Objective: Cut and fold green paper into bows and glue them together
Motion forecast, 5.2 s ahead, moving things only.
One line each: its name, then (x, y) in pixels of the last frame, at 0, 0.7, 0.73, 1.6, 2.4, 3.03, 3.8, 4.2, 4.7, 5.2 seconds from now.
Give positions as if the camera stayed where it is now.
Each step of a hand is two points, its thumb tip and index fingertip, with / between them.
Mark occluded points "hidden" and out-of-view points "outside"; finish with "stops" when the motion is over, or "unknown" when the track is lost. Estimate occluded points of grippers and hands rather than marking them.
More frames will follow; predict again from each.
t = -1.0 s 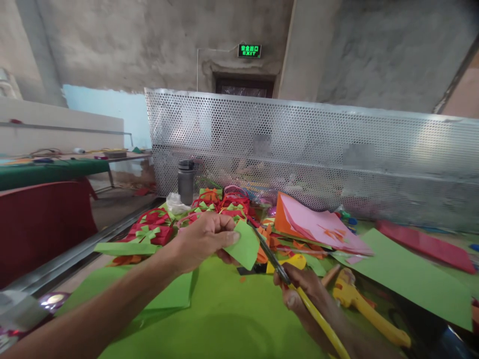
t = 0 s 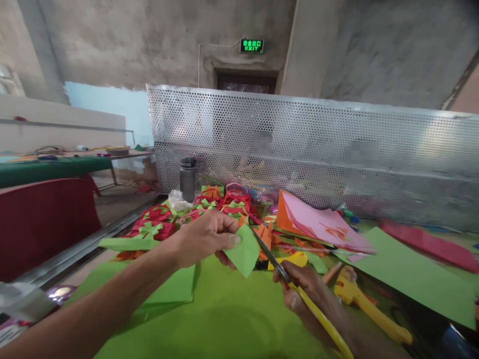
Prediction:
small green paper cutout: (245, 250) (246, 250) (246, 250) (253, 236) (275, 256) (258, 279) (268, 295) (262, 288) (262, 293) (242, 258)
yellow-handled scissors: (293, 285) (294, 286) (294, 285) (289, 282) (276, 299) (275, 309) (275, 309) (275, 309) (275, 309) (267, 290)
left hand: (247, 242)/(235, 250) (250, 243)/(238, 250) (250, 243)/(238, 250) (253, 233)/(244, 239) (271, 256)/(258, 261) (254, 279)/(246, 287) (259, 286)/(260, 309) (261, 294)/(259, 305) (262, 298)/(256, 293) (242, 258)/(238, 258)
right hand: (285, 292)/(276, 289) (283, 293)/(277, 291) (283, 292)/(277, 291) (270, 277)/(275, 263) (260, 273)/(259, 267) (263, 288)/(273, 305) (290, 296)/(274, 294) (274, 296)/(279, 301) (269, 301)/(287, 319) (283, 297)/(267, 282)

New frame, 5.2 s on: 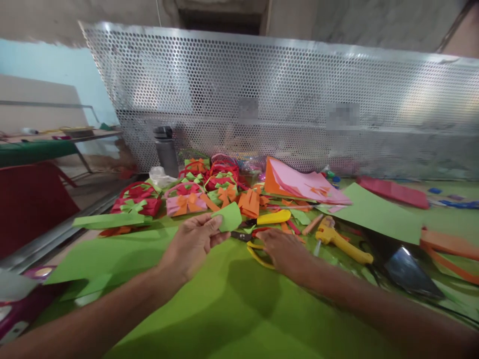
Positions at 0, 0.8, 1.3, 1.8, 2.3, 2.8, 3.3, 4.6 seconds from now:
small green paper cutout: (228, 217) (218, 205) (223, 210) (224, 213) stops
yellow-handled scissors: (255, 243) (266, 233) (264, 243) (262, 245) (263, 247) (264, 247) (265, 247) (269, 241)
left hand: (227, 218)/(224, 218) (216, 203)/(217, 203) (221, 209)/(221, 207) (223, 210)/(223, 210) (224, 213)/(226, 215) stops
right hand: (270, 247)/(256, 238) (262, 235)/(258, 228) (268, 262)/(264, 253) (263, 261)/(251, 247) (258, 259)/(251, 247) (256, 259)/(249, 247) (254, 257)/(250, 247) (257, 250)/(256, 245)

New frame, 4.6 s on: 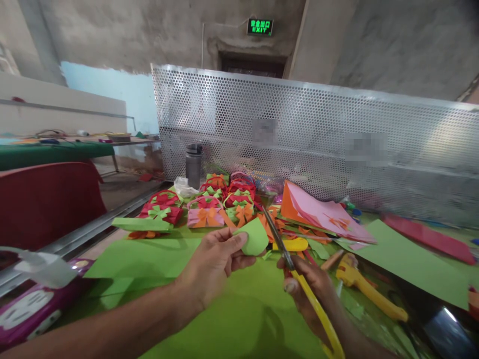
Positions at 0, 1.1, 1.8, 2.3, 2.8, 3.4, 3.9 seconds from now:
small green paper cutout: (254, 237) (276, 272) (264, 265) (263, 270) (270, 263) (272, 268) (272, 269)
yellow-handled scissors: (293, 271) (301, 263) (285, 265) (289, 280) stops
left hand: (253, 233)/(253, 234) (258, 278)/(283, 276) (259, 252)/(255, 260) (262, 259)/(259, 268) (260, 257)/(262, 244) (274, 283)/(273, 250) (268, 276)/(270, 251)
right hand: (280, 278)/(277, 272) (280, 271)/(283, 252) (282, 273)/(275, 255) (277, 256)/(274, 265) (278, 257)/(279, 273) (276, 261)/(275, 274) unknown

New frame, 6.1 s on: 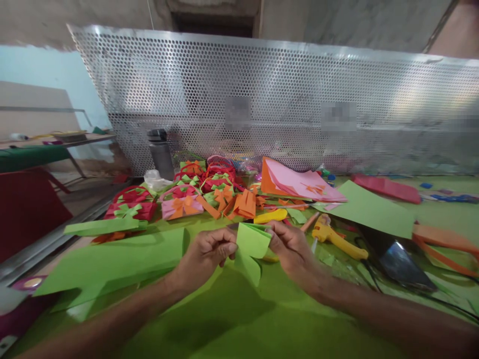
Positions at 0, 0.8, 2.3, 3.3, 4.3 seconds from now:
small green paper cutout: (251, 248) (250, 260) (247, 249) (245, 250) (247, 261)
left hand: (240, 245)/(235, 257) (246, 265)/(259, 265) (239, 255)/(243, 239) (247, 252)/(248, 241) (252, 263)/(253, 260)
right hand: (261, 234)/(262, 247) (255, 257)/(255, 266) (253, 246)/(255, 222) (249, 251)/(251, 222) (255, 250)/(245, 223)

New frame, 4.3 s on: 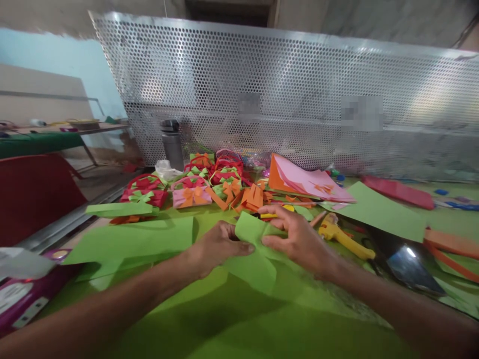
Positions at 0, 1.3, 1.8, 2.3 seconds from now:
small green paper cutout: (255, 249) (226, 204) (201, 176) (203, 180)
yellow-handled scissors: hidden (262, 231) (271, 223) (278, 223)
left hand: (261, 252)/(262, 249) (225, 204)/(223, 204) (205, 179)/(203, 177) (202, 180)/(207, 175)
right hand: (264, 240)/(255, 214) (277, 238)/(261, 226) (269, 231)/(260, 211) (269, 243)/(269, 222)

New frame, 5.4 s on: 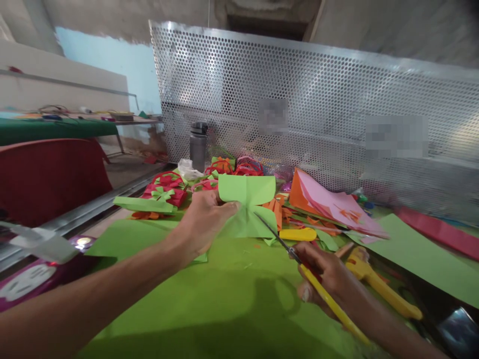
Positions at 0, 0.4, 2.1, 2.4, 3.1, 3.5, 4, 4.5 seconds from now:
small green paper cutout: (247, 205) (250, 210) (254, 216) (249, 209) (236, 194) (242, 199) (245, 202) (267, 231)
yellow-handled scissors: (303, 267) (302, 268) (307, 273) (304, 269) (293, 273) (299, 271) (305, 265) (322, 258)
left hand: (247, 205)/(251, 203) (254, 209)/(253, 207) (256, 216)/(254, 215) (251, 208)/(251, 210) (239, 197)/(237, 191) (245, 200)/(242, 194) (247, 204)/(246, 200) (269, 233)/(266, 235)
right hand: (289, 284)/(296, 271) (290, 282)/(296, 274) (288, 283)/(302, 280) (293, 285)/(296, 273) (283, 291)/(289, 280) (293, 280)/(289, 279) (292, 270)/(289, 264) (294, 268)/(305, 246)

